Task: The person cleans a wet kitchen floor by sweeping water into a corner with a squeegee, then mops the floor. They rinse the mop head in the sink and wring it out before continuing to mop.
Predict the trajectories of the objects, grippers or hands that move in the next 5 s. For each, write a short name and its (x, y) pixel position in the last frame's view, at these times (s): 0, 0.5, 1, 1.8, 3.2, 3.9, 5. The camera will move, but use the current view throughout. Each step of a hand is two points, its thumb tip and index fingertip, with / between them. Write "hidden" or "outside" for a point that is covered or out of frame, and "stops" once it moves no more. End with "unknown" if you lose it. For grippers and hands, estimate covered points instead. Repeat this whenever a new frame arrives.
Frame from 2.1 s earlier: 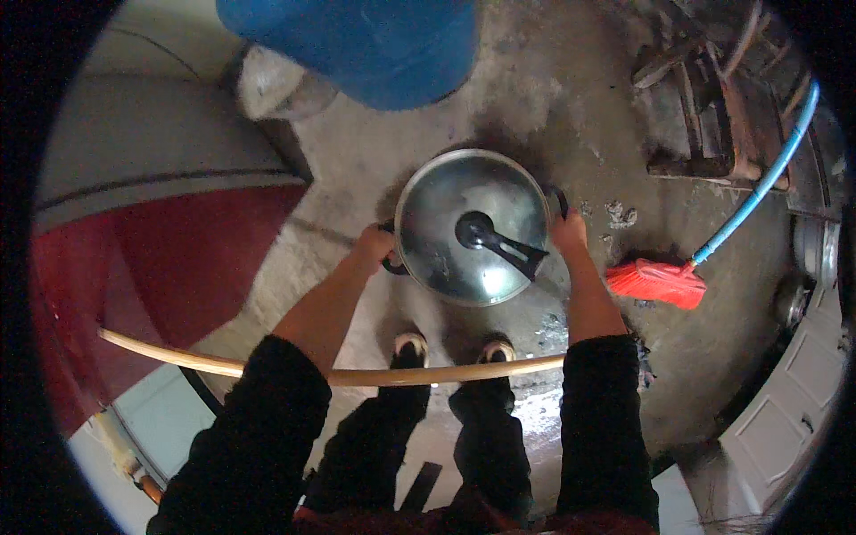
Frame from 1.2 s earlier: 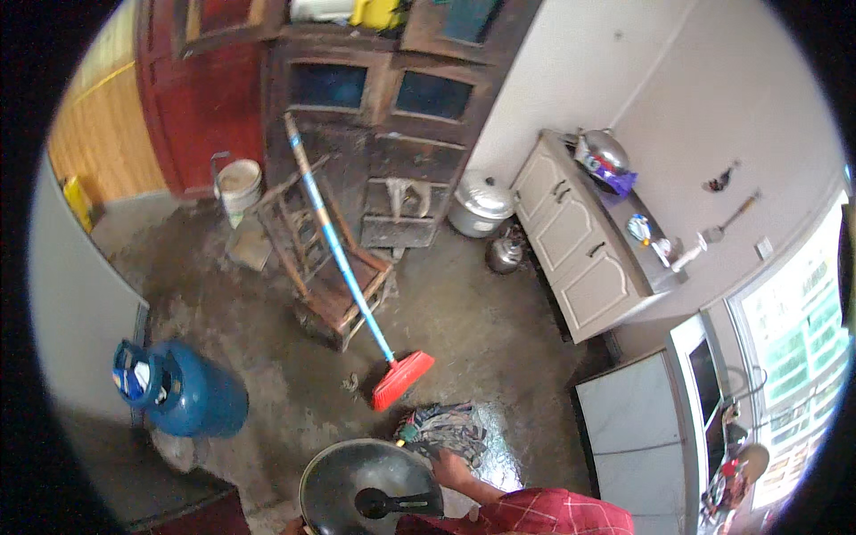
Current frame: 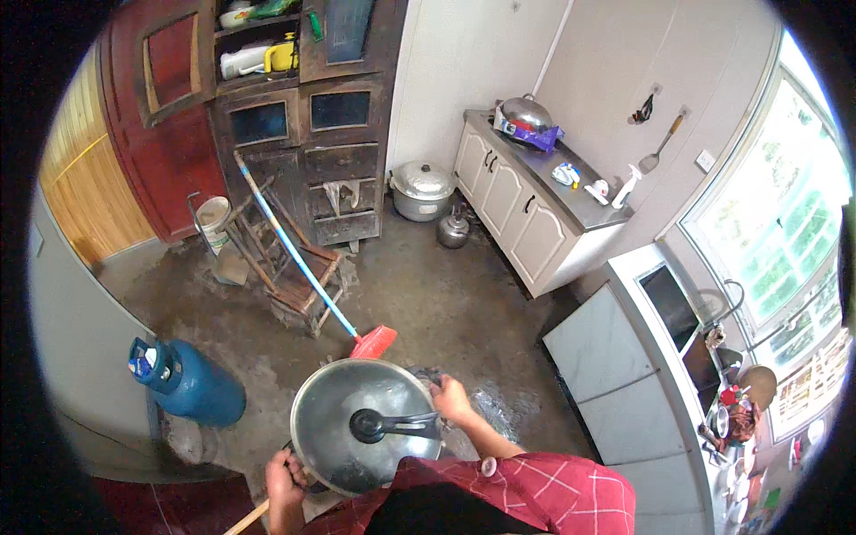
wok with glass lid: (365, 425) (488, 319) (517, 233) (531, 156) (565, 155) stops
red broom with blue handle: (297, 257) (297, 257) (297, 257) (297, 257) (297, 257) (297, 257) (277, 270)
left hand: (284, 450)/(288, 463) (400, 316)/(412, 328) (450, 222)/(456, 231) (494, 145)/(499, 150) (515, 180)/(516, 186) (471, 272)/(472, 273) (322, 263)/(311, 278)
right hand: (431, 385)/(438, 384) (535, 314)/(538, 318) (556, 235)/(559, 239) (552, 162)/(553, 164) (603, 152)/(604, 156) (473, 150)/(467, 149) (280, 255)/(275, 254)

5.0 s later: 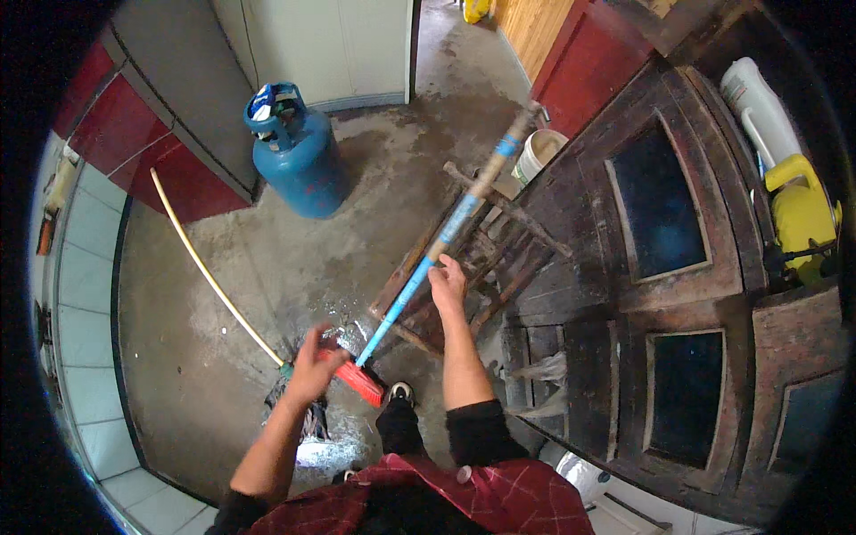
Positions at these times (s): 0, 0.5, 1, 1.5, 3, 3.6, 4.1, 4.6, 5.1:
red broom with blue handle: (428, 261) (415, 270) (334, 268) (276, 366) (233, 452) (222, 500) (250, 515) (331, 476) (370, 303)
small wooden chair: (461, 267) (461, 267) (439, 320) (389, 386) outside stops
left hand: (344, 348)/(331, 325) (444, 255)/(427, 234) (360, 300)/(360, 290) (284, 382)/(277, 378) (274, 499)/(270, 493) unknown
right hand: (445, 267)/(456, 258) (523, 237)/(540, 212) (482, 304)/(491, 297) (383, 449)/(384, 441) outside (278, 477)/(262, 445) (283, 495)/(280, 493) (333, 487)/(332, 486) (383, 291)/(382, 292)

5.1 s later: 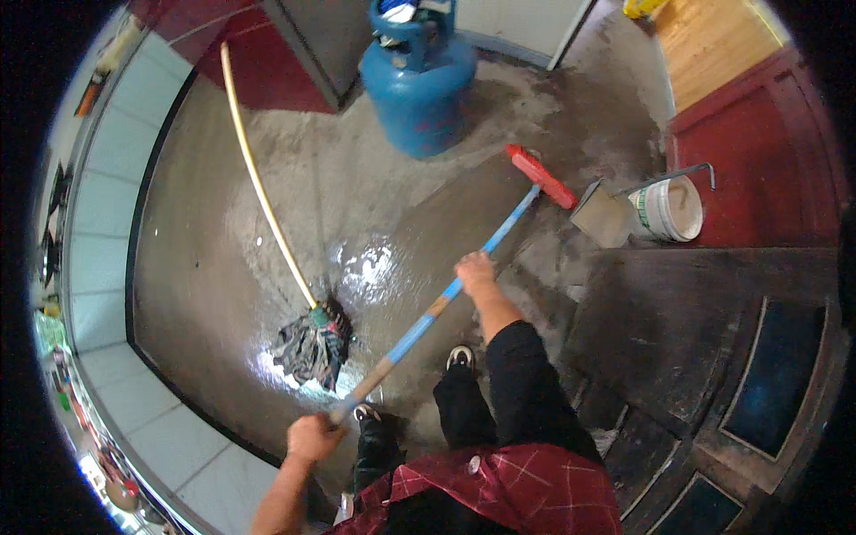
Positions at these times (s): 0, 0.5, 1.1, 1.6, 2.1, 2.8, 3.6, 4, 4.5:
red broom with blue handle: (444, 300) (439, 261) (523, 133) (580, 87) (605, 68) (504, 182) (455, 157) outside outside
left hand: (345, 434)/(327, 432) (279, 465)/(270, 454) (434, 220)/(400, 226) (505, 154)/(477, 160) (584, 104)/(564, 109) (457, 279)/(414, 285) (244, 317)/(222, 287) outside unknown
right hand: (458, 280)/(456, 279) (403, 309)/(399, 303) (506, 155)/(504, 153) (559, 105)/(558, 104) (591, 93)/(588, 93) (511, 197)/(504, 192) (471, 174)/(465, 164) outside outside

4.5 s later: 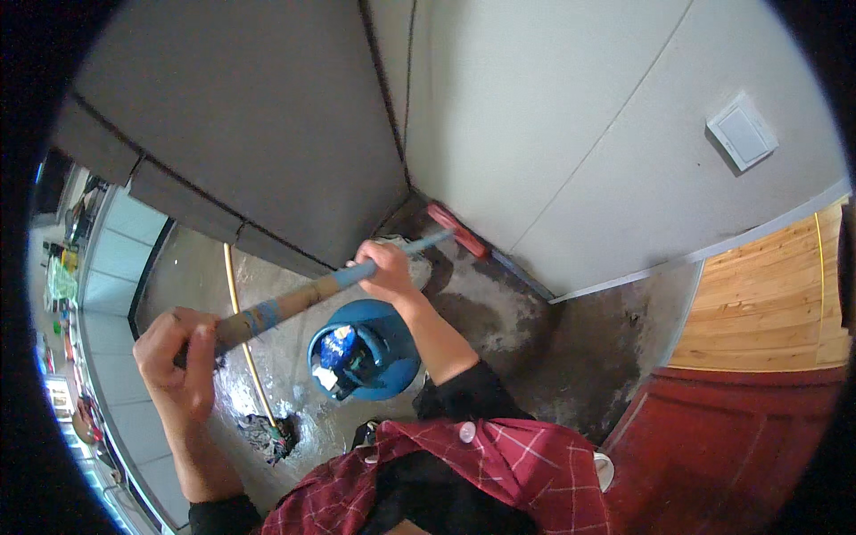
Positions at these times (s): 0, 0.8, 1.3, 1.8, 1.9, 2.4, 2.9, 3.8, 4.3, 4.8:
red broom with blue handle: (348, 277) (370, 331) (322, 278) (373, 321) (390, 334) (346, 259) (404, 304) (364, 344) (431, 421) (415, 454)
left hand: (203, 321)/(204, 330) (242, 313)/(238, 321) (184, 303)/(183, 313) (242, 292)/(240, 300) (236, 298)/(235, 309) (179, 255)/(187, 268) (274, 304)/(277, 310) (203, 415)/(211, 410) (308, 456)/(307, 456) (271, 503)/(263, 479)
right hand: (357, 264)/(367, 263) (391, 328)/(405, 329) (348, 271)/(355, 270) (396, 319)/(406, 321) (401, 333)/(413, 335) (348, 257)/(355, 256) (411, 299)/(420, 302) (358, 338)/(363, 334) (425, 400)/(431, 400) (382, 456)/(383, 450)

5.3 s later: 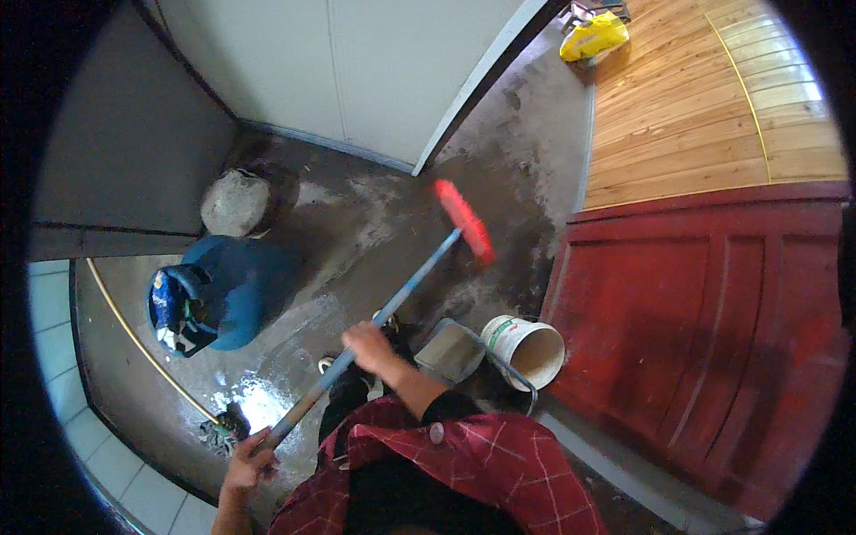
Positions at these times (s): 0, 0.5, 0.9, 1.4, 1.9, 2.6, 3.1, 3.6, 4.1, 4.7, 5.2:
red broom with blue handle: (368, 332) (456, 261) (410, 338) (488, 243) (397, 291) (468, 232) (526, 196) (558, 101) (531, 119) hidden hidden
left hand: (273, 454)/(270, 431) (374, 374)/(372, 346) (284, 471)/(285, 454) (433, 318)/(430, 300) (294, 433)/(293, 418) (321, 400)/(320, 351) (220, 391)/(223, 383) (261, 290)/(256, 279) (287, 284)/(277, 273) (276, 383)/(268, 375) (291, 494)/(286, 491)
right hand: (355, 344)/(353, 344) (452, 260)/(450, 258) (381, 365)/(379, 362) (491, 238)/(488, 238) (382, 315)/(375, 313) (457, 258)/(461, 257) (524, 177)/(532, 180) (552, 84)/(560, 90) (542, 84)/(551, 91) (418, 216)/(421, 208) (238, 277)/(239, 275)

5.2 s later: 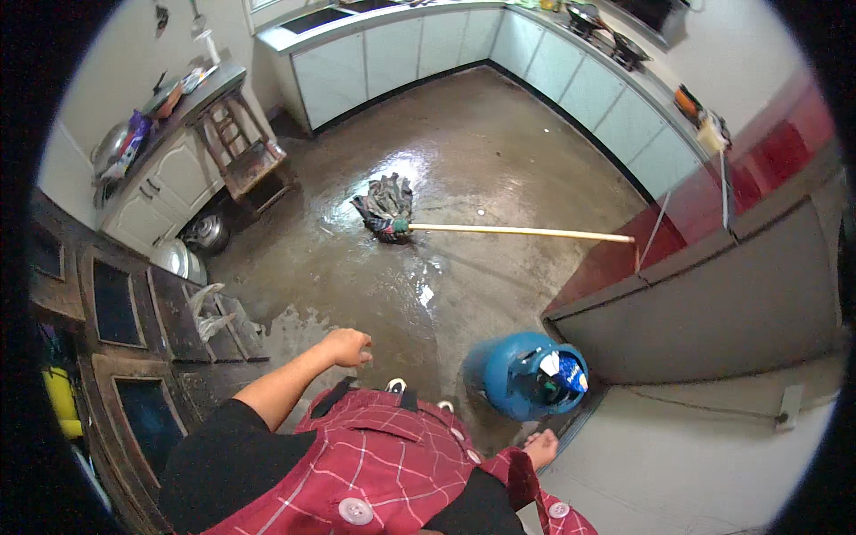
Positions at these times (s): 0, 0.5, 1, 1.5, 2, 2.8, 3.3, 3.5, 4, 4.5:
rag mop with wooden handle: (475, 229) (475, 229) (475, 229) (475, 229) (448, 252) (467, 170) (485, 116) (467, 62) outside outside
left hand: (369, 359)/(368, 345) (370, 314)/(368, 309) (352, 221)/(348, 222) (351, 196)/(353, 202) (349, 270)/(349, 275) (374, 170)/(372, 174) (423, 93)/(422, 105) (461, 47)/(461, 58) outside outside
right hand: (546, 433)/(545, 431) (514, 276)/(514, 274) (470, 196)/(472, 197) (466, 230)/(474, 224) (442, 242)/(444, 242) (471, 170)/(475, 170) (478, 116)/(480, 118) (459, 67)/(461, 68) outside outside

